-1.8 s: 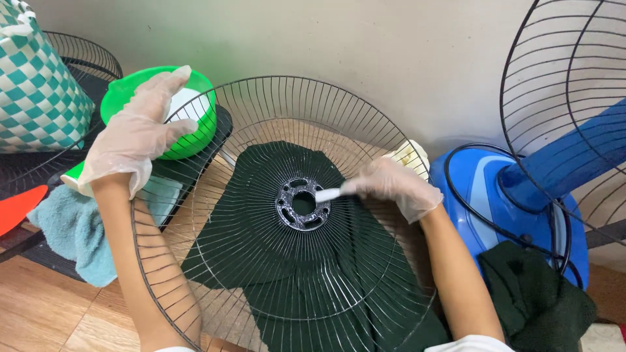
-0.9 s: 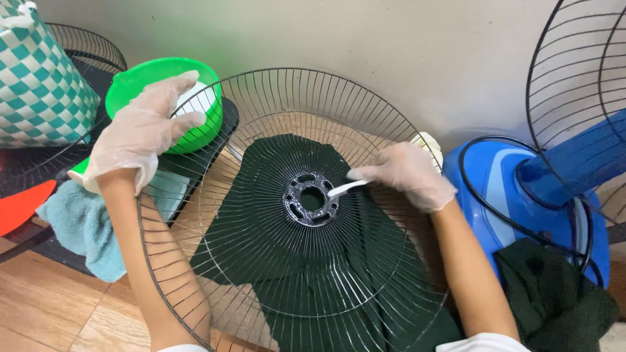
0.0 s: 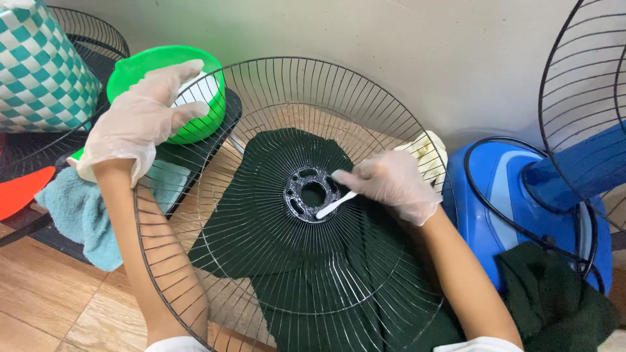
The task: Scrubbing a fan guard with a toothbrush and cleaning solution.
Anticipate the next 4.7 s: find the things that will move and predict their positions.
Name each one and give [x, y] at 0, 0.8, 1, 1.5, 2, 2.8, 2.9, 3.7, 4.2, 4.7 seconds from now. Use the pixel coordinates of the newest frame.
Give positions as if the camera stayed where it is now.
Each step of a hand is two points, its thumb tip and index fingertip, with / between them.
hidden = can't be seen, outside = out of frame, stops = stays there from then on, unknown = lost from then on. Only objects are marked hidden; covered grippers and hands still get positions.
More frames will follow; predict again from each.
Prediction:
white toothbrush: [337, 203] [346, 170] [347, 157] [339, 160] [335, 149] [291, 246] [305, 245] [295, 207] [332, 149] [328, 153]
right hand: [337, 182]/[362, 187] [356, 148]/[380, 161] [359, 139]/[377, 158] [348, 156]/[371, 166] [345, 146]/[358, 168] [299, 223]/[336, 224] [311, 221]/[344, 221] [310, 194]/[339, 202] [344, 146]/[362, 168] [338, 160]/[350, 162]

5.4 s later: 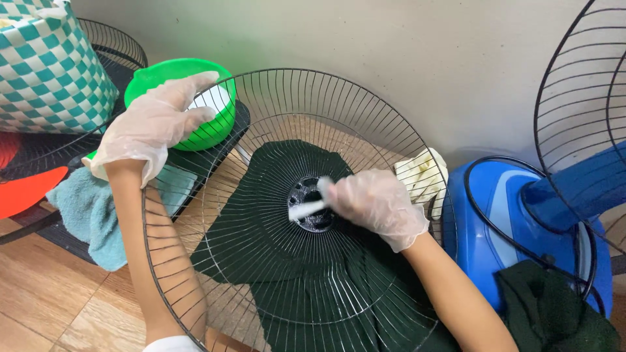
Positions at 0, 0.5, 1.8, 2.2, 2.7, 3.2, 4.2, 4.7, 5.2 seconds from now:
white toothbrush: [311, 208] [292, 213] [320, 158] [318, 165] [311, 176] [321, 164] [296, 186] [299, 185] [309, 170]
right hand: [332, 194]/[337, 191] [311, 200]/[330, 198] [331, 161]/[349, 182] [327, 168]/[344, 192] [322, 176]/[339, 197] [332, 165]/[343, 185] [319, 176]/[333, 202] [317, 180]/[327, 200] [321, 172]/[330, 195]

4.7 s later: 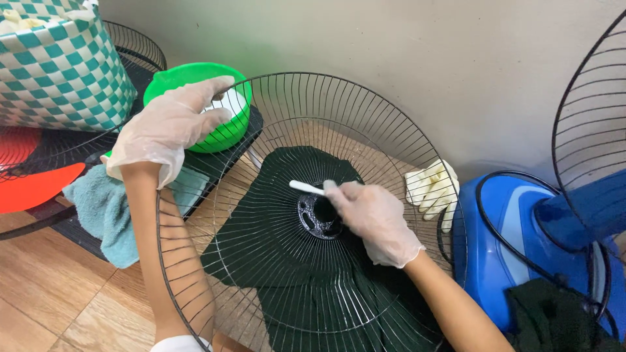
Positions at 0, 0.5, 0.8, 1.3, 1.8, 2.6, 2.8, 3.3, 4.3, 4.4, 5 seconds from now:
white toothbrush: [310, 189] [321, 174] [302, 175] [298, 175] [322, 164] [301, 201] [299, 204] [293, 214] [289, 230] [297, 224] [306, 199]
right hand: [329, 184]/[337, 205] [332, 176]/[341, 200] [323, 170]/[337, 195] [320, 167]/[330, 191] [335, 163]/[346, 190] [318, 194]/[344, 213] [315, 198]/[343, 214] [311, 208]/[336, 219] [312, 227]/[334, 226] [323, 214]/[321, 211] [325, 193]/[350, 212]

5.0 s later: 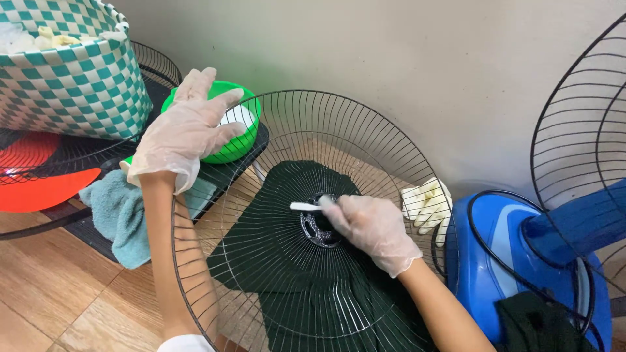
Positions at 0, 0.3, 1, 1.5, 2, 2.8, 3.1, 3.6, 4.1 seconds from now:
white toothbrush: [311, 207] [320, 195] [323, 196] [343, 178] [362, 173] [352, 179] [357, 178] [356, 178] [348, 188]
right hand: [330, 202]/[352, 221] [331, 198]/[355, 214] [335, 193]/[358, 209] [358, 176]/[369, 198] [369, 173]/[384, 198] [364, 179]/[380, 201] [369, 181]/[383, 194] [370, 179]/[387, 198] [365, 190]/[374, 195]

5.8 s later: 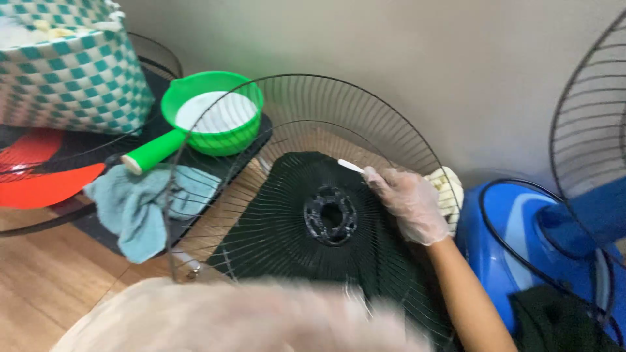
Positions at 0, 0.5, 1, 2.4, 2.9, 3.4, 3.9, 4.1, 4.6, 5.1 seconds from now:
white toothbrush: [356, 168] [348, 172] [349, 177] [347, 179] [346, 180] [345, 178] [355, 179] [351, 182] [351, 189] [365, 185]
right hand: [364, 178]/[382, 191] [361, 179]/[380, 197] [364, 191]/[371, 194] [360, 186]/[368, 202] [358, 187]/[373, 204] [357, 184]/[365, 198] [365, 181]/[374, 206] [365, 181]/[371, 202] [370, 181]/[374, 204] [383, 174]/[389, 196]

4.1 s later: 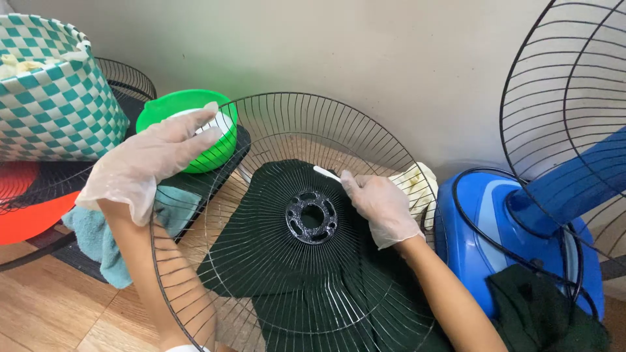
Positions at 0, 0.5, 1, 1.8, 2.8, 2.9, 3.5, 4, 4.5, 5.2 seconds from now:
white toothbrush: [332, 176] [333, 182] [346, 178] [335, 186] [320, 177] [319, 178] [296, 197] [297, 197] [294, 201] [298, 202]
right hand: [345, 174]/[353, 194] [349, 173]/[355, 196] [362, 167]/[370, 188] [346, 192]/[366, 202] [332, 184]/[345, 197] [332, 184]/[342, 198] [313, 199]/[329, 215] [312, 199]/[331, 216] [310, 203]/[330, 216] [313, 196]/[329, 217]

